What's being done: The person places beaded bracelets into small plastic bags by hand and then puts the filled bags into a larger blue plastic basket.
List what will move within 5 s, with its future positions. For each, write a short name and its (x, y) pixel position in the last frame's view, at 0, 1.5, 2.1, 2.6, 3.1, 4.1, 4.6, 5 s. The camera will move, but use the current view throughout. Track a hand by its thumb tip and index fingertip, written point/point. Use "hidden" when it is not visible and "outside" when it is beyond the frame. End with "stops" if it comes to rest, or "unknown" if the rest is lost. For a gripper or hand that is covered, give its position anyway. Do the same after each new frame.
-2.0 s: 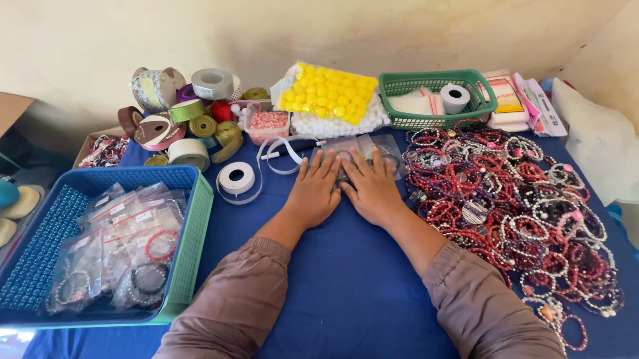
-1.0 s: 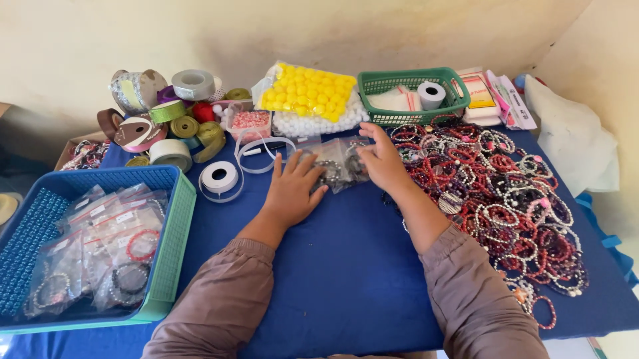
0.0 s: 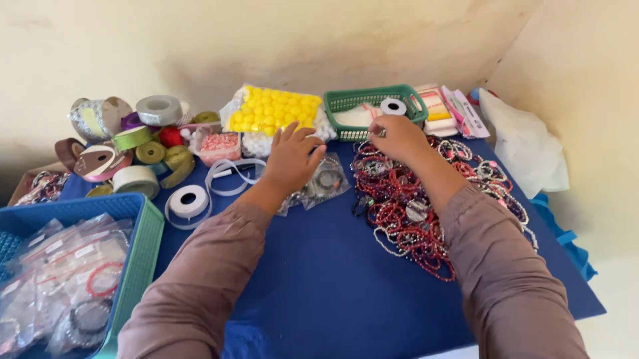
small clear zip bag with red seal line: hidden (375, 114) (373, 115) (375, 111) (331, 170) (296, 214) (294, 210) (293, 204)
left hand: (322, 150)/(321, 145) (365, 118)/(363, 115) (366, 108)/(367, 107) (372, 96)/(371, 97) (329, 170)/(328, 154) (297, 210)/(297, 209) (297, 215)/(295, 203) (297, 213)/(299, 208)
right hand: (370, 138)/(372, 134) (379, 114)/(379, 107) (383, 112)/(382, 110) (391, 108)/(388, 101) (351, 169)/(348, 162) (304, 217)/(302, 210) stops

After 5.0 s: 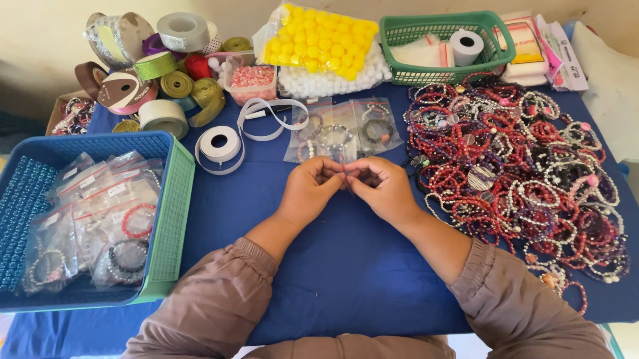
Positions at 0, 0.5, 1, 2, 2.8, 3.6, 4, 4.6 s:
small clear zip bag with red seal line: (337, 165) (333, 156) (328, 156) (326, 156) (326, 156) (329, 156) (333, 156) (336, 170)
left hand: (341, 176)/(343, 170) (343, 177)/(344, 178) (347, 181)/(342, 180) (346, 181)/(344, 180) (342, 178)/(341, 178) (344, 177)/(338, 177) (340, 179)/(331, 181) (337, 180)/(340, 160)

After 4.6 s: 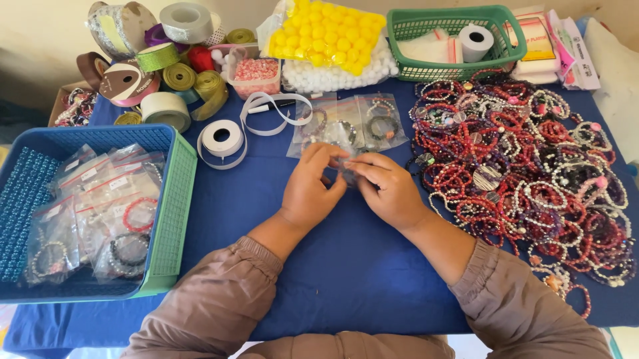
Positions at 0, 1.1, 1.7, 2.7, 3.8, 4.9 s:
small clear zip bag with red seal line: (340, 166) (344, 158) (351, 178) (341, 195) (360, 214) (333, 141)
left hand: (342, 176)/(345, 155) (343, 170)/(337, 165) (359, 200)/(357, 144) (357, 189)/(348, 143) (350, 179)/(350, 182) (329, 159)/(304, 121)
right hand: (358, 177)/(349, 166) (352, 174)/(359, 156) (362, 165)/(367, 157) (360, 172)/(354, 171) (367, 175)/(368, 179) (354, 181)/(353, 157)

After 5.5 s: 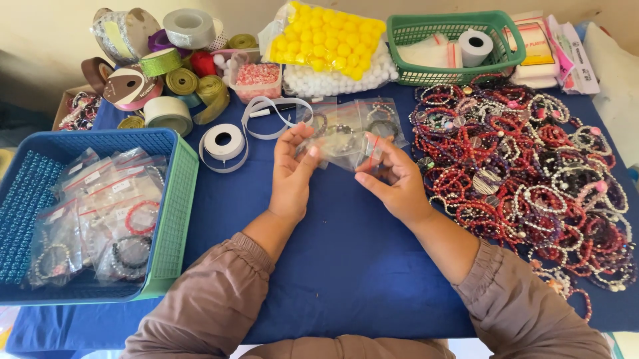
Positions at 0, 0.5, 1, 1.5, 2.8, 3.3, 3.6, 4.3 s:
small clear zip bag with red seal line: (341, 150) (351, 155) (335, 163) (340, 163) (338, 171) stops
left hand: (314, 151)/(304, 126) (327, 156)/(311, 131) (317, 148)/(306, 131) (314, 145)/(315, 143) (354, 192)/(350, 149) (357, 198)/(354, 157) (354, 190)/(345, 147) (355, 187)/(346, 147)
right hand: (360, 179)/(368, 137) (358, 184)/(360, 176) (357, 183)/(356, 174) (370, 164)/(366, 161) (364, 171)/(360, 167) (362, 173)/(358, 165) (363, 174)/(355, 167) (354, 177)/(355, 173)

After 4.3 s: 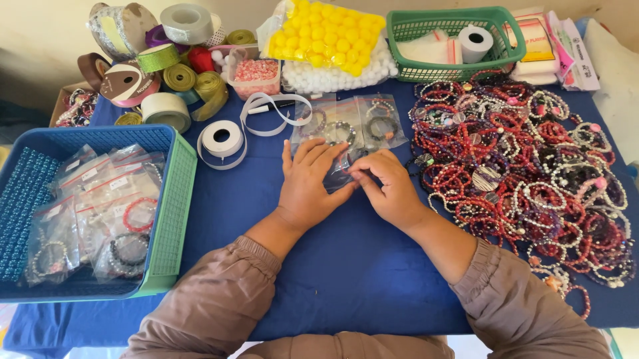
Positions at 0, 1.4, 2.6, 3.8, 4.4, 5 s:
left hand: (354, 186)/(345, 145) (357, 197)/(349, 154) (365, 206)/(350, 166) (389, 212)/(394, 190) (465, 203)/(476, 194) (524, 137)/(526, 128)
right hand: (353, 175)/(354, 171) (354, 185)/(354, 165) (357, 177)/(352, 171) (389, 163)/(389, 152) (488, 146)/(492, 138) (568, 109)/(574, 101)

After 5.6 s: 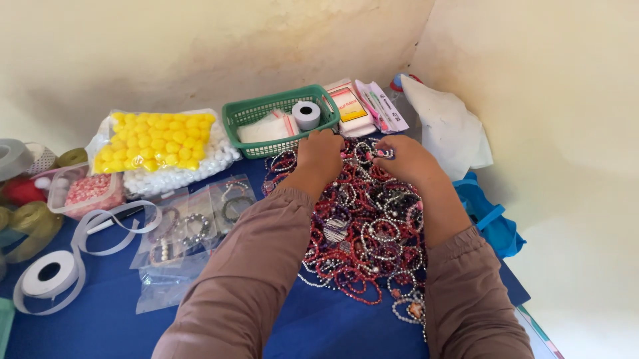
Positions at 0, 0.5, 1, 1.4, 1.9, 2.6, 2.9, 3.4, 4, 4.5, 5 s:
red beaded bracelet with pink charm: hidden hidden (354, 146) (356, 139) (351, 136) (330, 153) (322, 159) (273, 220) (199, 298) (187, 306) (185, 297)
left hand: (338, 159)/(339, 149) (336, 155)/(336, 149) (352, 147)/(351, 143) (354, 138)/(358, 134) (343, 132)/(347, 130) (325, 159)/(323, 138) (319, 164)/(320, 144) (266, 214)/(268, 207) (175, 289)/(178, 281) (162, 294)/(166, 285) (159, 289)/(157, 268)
right hand: (374, 161)/(379, 148) (361, 168)/(362, 148) (363, 163)/(358, 139) (355, 151)/(356, 141) (364, 144)/(366, 138) (359, 168)/(356, 159) (350, 173)/(346, 166) (298, 231)/(290, 222) (224, 295)/(218, 284) (177, 305)/(176, 286) (185, 274)/(183, 265)

